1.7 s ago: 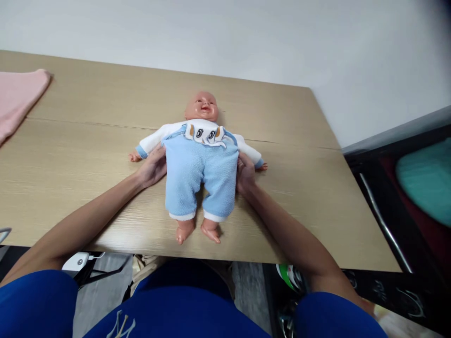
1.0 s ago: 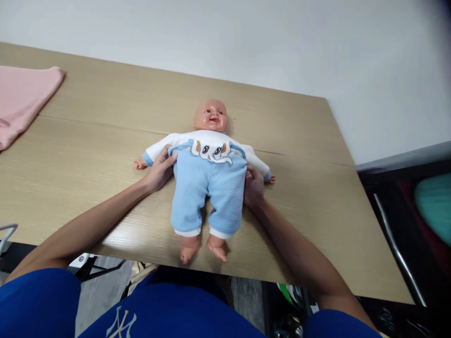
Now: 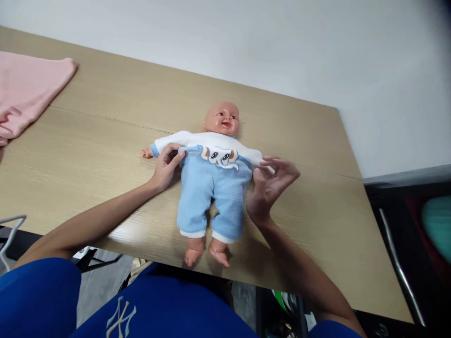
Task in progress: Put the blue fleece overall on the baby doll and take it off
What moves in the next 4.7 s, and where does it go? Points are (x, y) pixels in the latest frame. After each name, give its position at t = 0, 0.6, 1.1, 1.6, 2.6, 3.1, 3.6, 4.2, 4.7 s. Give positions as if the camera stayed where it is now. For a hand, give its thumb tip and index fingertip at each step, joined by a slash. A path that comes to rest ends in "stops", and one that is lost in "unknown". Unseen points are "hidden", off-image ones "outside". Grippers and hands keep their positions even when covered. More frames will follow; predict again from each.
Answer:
baby doll: (216, 170) (215, 170) (211, 173) (205, 173) (207, 167) (208, 166) stops
blue fleece overall: (215, 187) (213, 190) (206, 190) (200, 189) (201, 183) (203, 183) (204, 183) stops
left hand: (185, 151)/(183, 155) (183, 153)/(182, 156) (172, 162)/(171, 160) (163, 140)/(164, 147) unknown
right hand: (259, 171)/(272, 165) (176, 147)/(164, 143) (186, 140)/(182, 132) (183, 157)/(194, 154) (203, 139)/(209, 138) (206, 137)/(213, 138) (205, 138)/(213, 138) (223, 149)/(230, 154) (254, 188)/(262, 171)

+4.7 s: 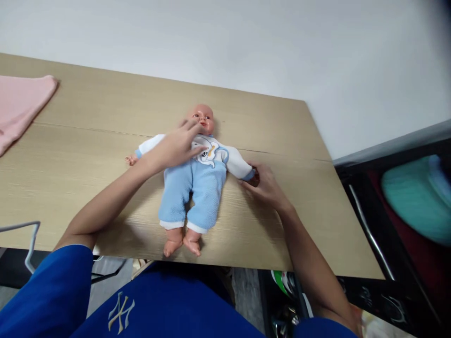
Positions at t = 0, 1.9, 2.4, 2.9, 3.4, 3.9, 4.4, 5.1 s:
left hand: (204, 147)/(205, 137) (220, 143)/(214, 142) (209, 140)/(211, 137) (206, 143)/(212, 137) (216, 142)/(217, 138) (178, 151)/(175, 150) unknown
right hand: (239, 180)/(245, 164) (229, 143)/(225, 151) unknown

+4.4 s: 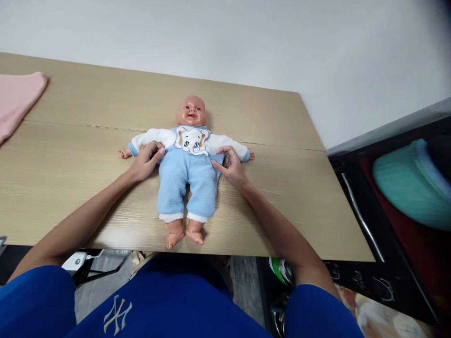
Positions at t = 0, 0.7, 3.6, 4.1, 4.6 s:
baby doll: (190, 156) (190, 155) hidden (141, 142) (136, 146)
blue fleece overall: (188, 174) (189, 173) (147, 163) (138, 160) (126, 163)
right hand: (211, 161)/(217, 153) (219, 154)/(222, 153) (163, 156)/(167, 157) (166, 152)/(171, 156) (157, 156)/(164, 155)

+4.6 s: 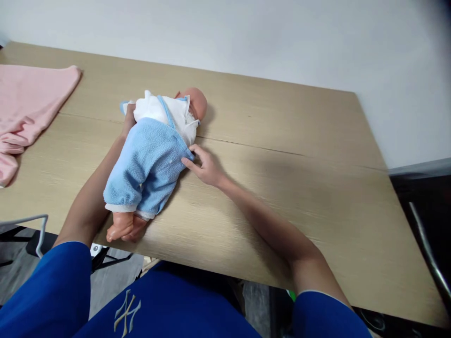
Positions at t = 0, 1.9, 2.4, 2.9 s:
baby doll: (157, 144) hidden (168, 148) (192, 158)
blue fleece overall: (148, 163) (153, 167) (162, 167) (187, 180)
right hand: (181, 159)/(187, 157) (193, 154)/(197, 150) (213, 161)/(217, 158) (241, 178)/(245, 175)

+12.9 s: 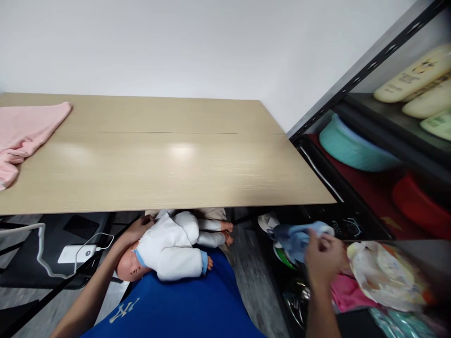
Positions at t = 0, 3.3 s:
baby doll: (169, 246) (184, 165)
left hand: (160, 219)/(156, 225) (170, 115)/(186, 123)
right hand: (309, 229)/(318, 239) (201, 149)/(201, 146)

